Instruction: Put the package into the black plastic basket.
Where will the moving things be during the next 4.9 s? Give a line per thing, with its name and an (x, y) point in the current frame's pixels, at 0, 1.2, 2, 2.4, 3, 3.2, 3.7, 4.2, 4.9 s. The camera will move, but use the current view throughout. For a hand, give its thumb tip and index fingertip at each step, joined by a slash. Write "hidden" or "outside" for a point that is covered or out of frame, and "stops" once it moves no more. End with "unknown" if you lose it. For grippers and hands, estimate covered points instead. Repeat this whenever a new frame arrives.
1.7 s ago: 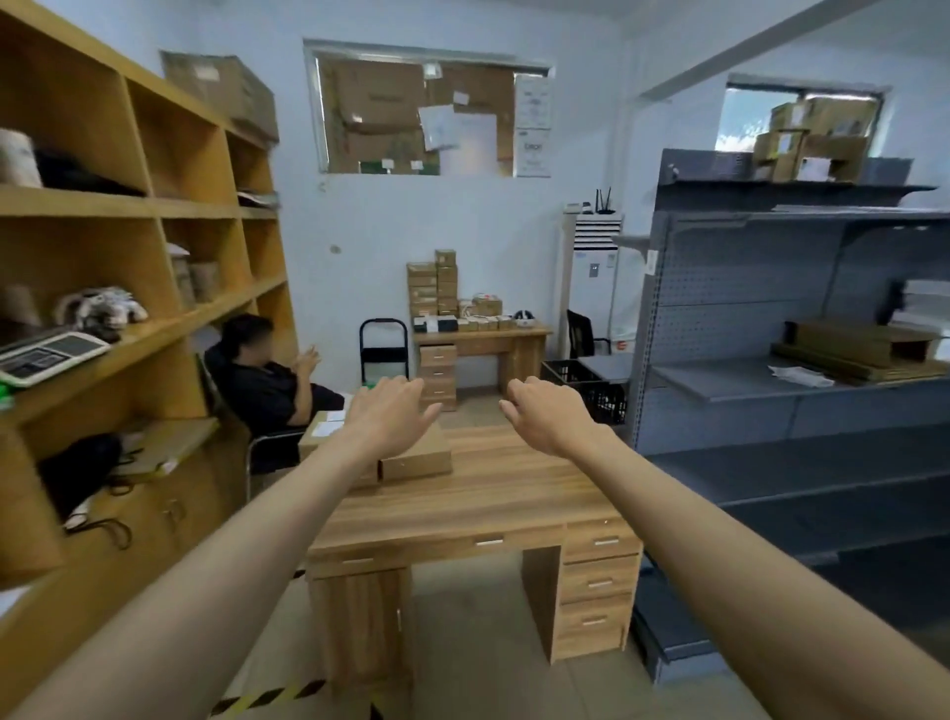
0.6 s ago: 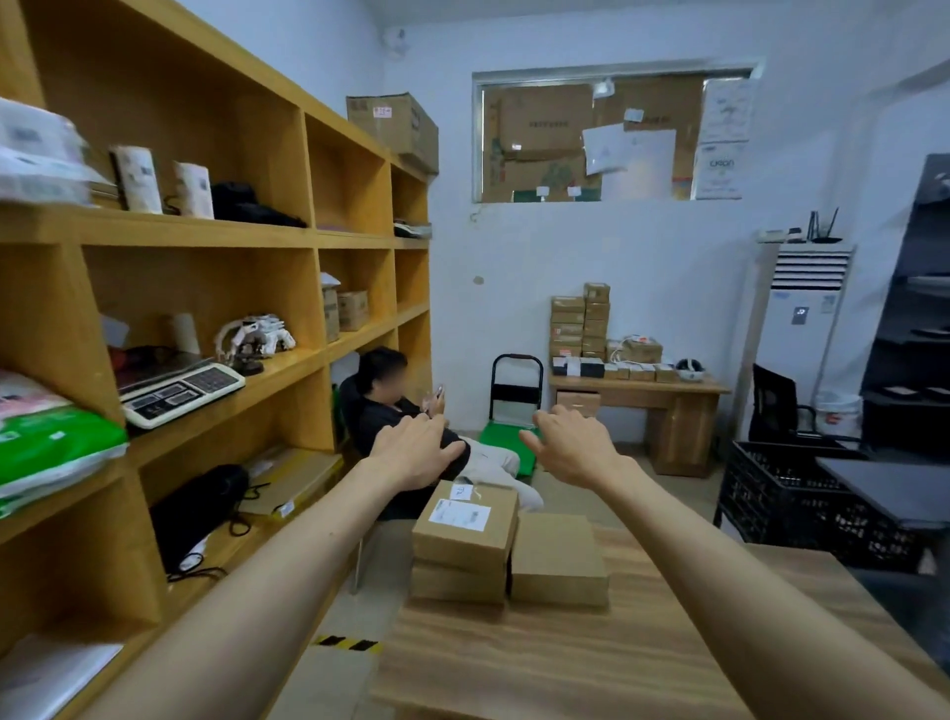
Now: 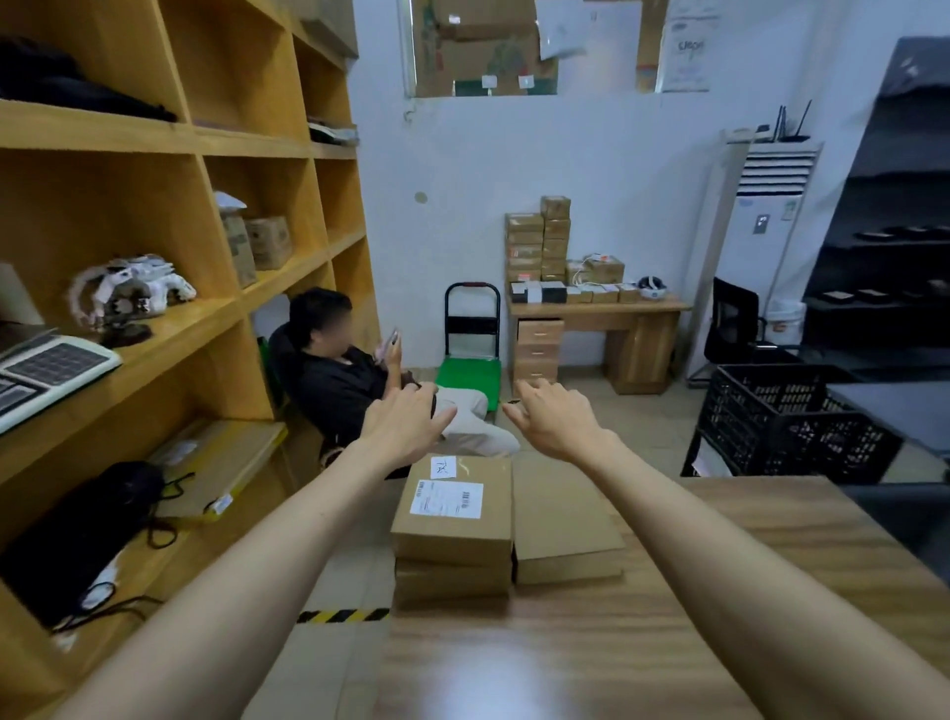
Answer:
cardboard box with tilted handwritten note and scuff mark: (454, 508) (460, 494) (482, 496) (466, 503) (477, 510) (485, 514) (486, 490) (509, 360) (521, 257)
left hand: (450, 403)/(433, 394) (434, 514)/(413, 497) (444, 503)/(426, 471) (438, 524)/(392, 526) (464, 533)/(433, 522) (463, 539)/(437, 518) (456, 510)/(443, 500) (466, 380)/(443, 361) (471, 284)/(446, 266)
right hand: (508, 400)/(526, 404) (492, 513)/(513, 511) (497, 531)/(524, 536) (497, 537)/(516, 543) (527, 518)/(562, 519) (533, 527)/(540, 527) (533, 510)/(535, 508) (554, 390)/(557, 385) (574, 293)/(584, 279)

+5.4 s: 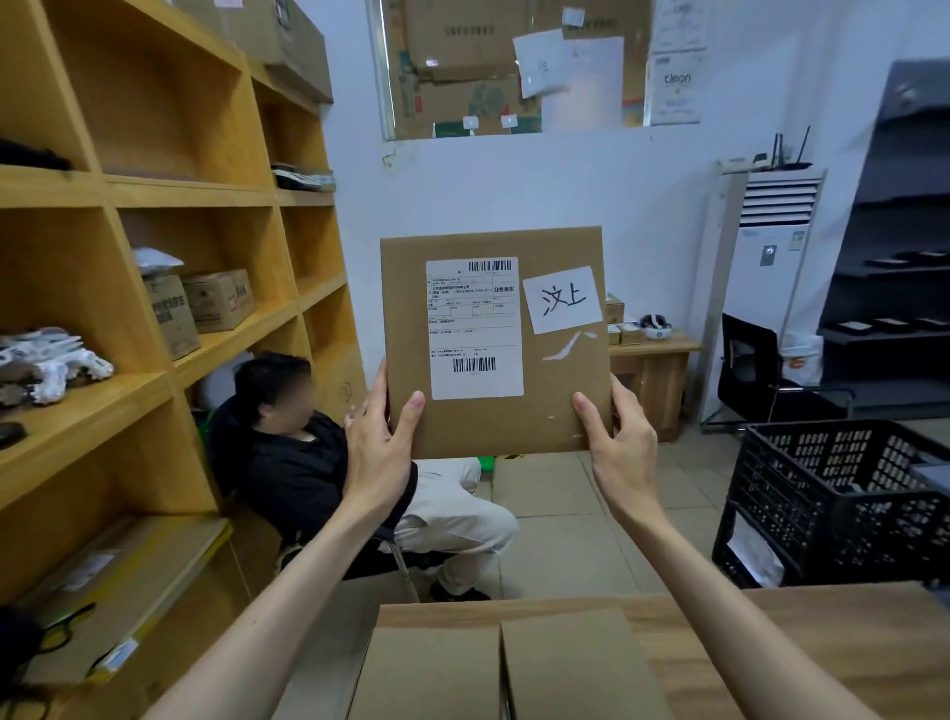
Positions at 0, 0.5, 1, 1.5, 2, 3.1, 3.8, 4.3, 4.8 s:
cardboard box with tilted handwritten note and scuff mark: (496, 343) (210, 376) hidden hidden hidden hidden hidden hidden hidden
left hand: (415, 388)/(389, 354) (74, 472)/(44, 420) unknown
right hand: (581, 395)/(599, 368) (339, 423)/(355, 387) outside unknown

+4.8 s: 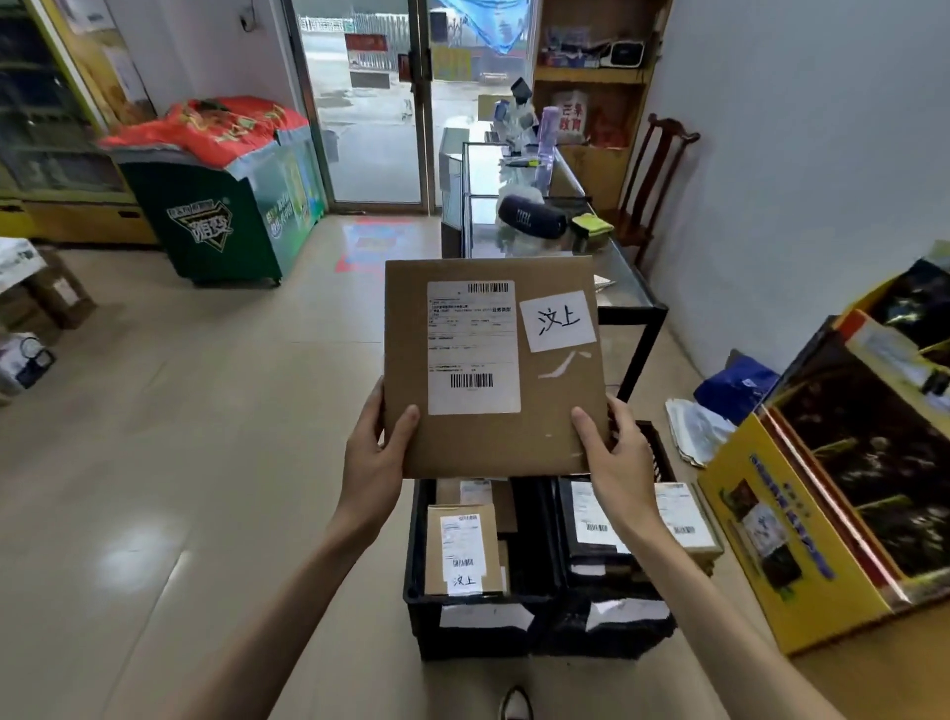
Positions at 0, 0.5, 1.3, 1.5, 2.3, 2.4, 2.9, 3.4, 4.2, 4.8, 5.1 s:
cardboard box with tilted handwritten note and scuff mark: (494, 367) (506, 359) (480, 433) (479, 443) (477, 464) (477, 467) (476, 472) (475, 473) (477, 430) hidden hidden
left hand: (412, 407)/(396, 369) (451, 396)/(439, 379) (443, 455)/(434, 444) (444, 463)/(436, 453) (445, 484)/(435, 476) (445, 487)/(435, 479) (446, 492)/(438, 480) (459, 497)/(455, 482) (466, 373)/(457, 377) (478, 116)/(462, 119) (428, 130)/(409, 123)
right hand: (578, 406)/(589, 387) (554, 395)/(561, 389) (517, 457)/(526, 455) (515, 465)/(524, 462) (510, 483)/(520, 482) (510, 486)/(519, 484) (507, 491)/(517, 486) (494, 498)/(495, 484) (488, 371)/(495, 376) (512, 118)/(518, 124) (481, 111)/(486, 121)

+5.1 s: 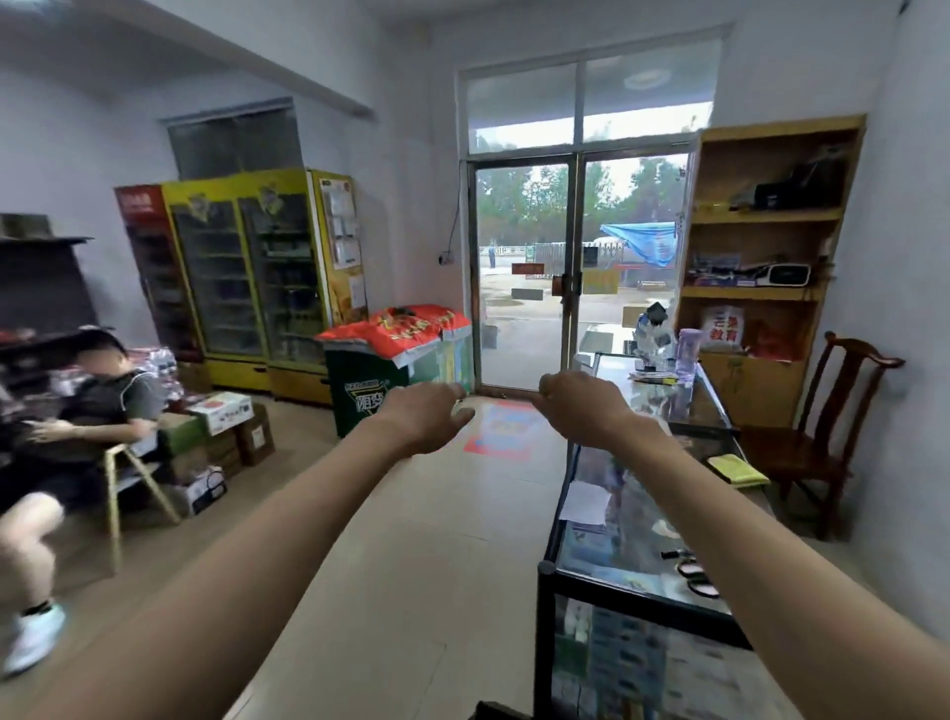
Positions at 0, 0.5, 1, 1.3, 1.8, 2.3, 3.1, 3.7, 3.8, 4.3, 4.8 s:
left hand: (473, 405)/(462, 391) outside unknown
right hand: (535, 390)/(546, 395) (44, 465)/(81, 476) unknown

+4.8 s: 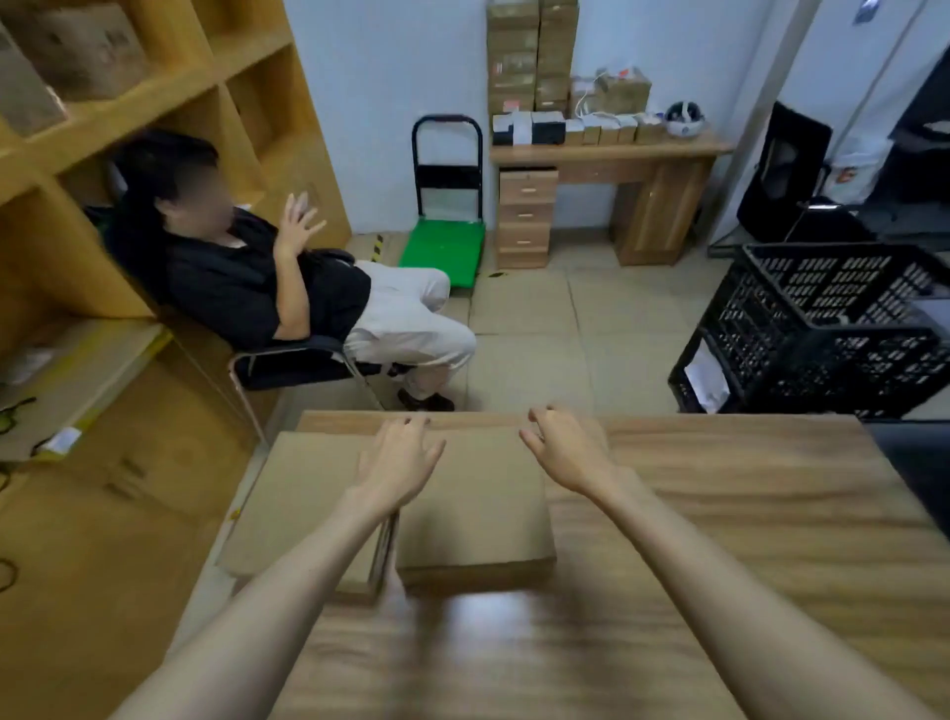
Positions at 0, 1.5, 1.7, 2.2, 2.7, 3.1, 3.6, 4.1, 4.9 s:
cardboard box with handwritten note at lower corner: (475, 505) (583, 456) (551, 449) (497, 449) (532, 468) (534, 492) (535, 459) (590, 146) outside
left hand: (441, 435)/(426, 421) (583, 461)/(558, 454) (560, 460)/(531, 453) (482, 467)/(464, 433) (459, 490)/(462, 462) (472, 512)/(479, 504) (472, 491)/(477, 479) (449, 183)/(455, 157) outside
right hand: (523, 426)/(534, 423) (640, 471)/(636, 465) (586, 465)/(584, 456) (557, 481)/(549, 482) (594, 514)/(592, 519) (583, 516)/(599, 510) (603, 495)/(600, 488) (740, 204)/(739, 187) outside

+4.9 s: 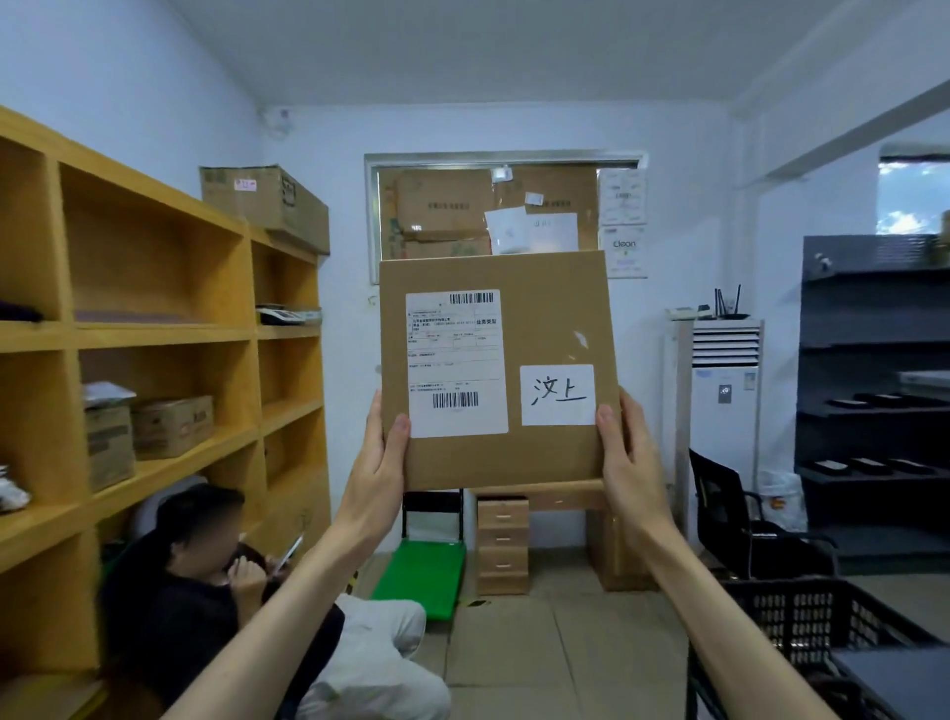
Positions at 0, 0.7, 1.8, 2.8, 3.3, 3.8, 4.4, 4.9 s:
cardboard box with handwritten note at lower corner: (499, 371) (426, 369) hidden hidden hidden hidden hidden hidden
left hand: (406, 410)/(388, 381) (314, 419)/(302, 381) unknown
right hand: (603, 408)/(602, 385) (535, 407)/(541, 380) unknown

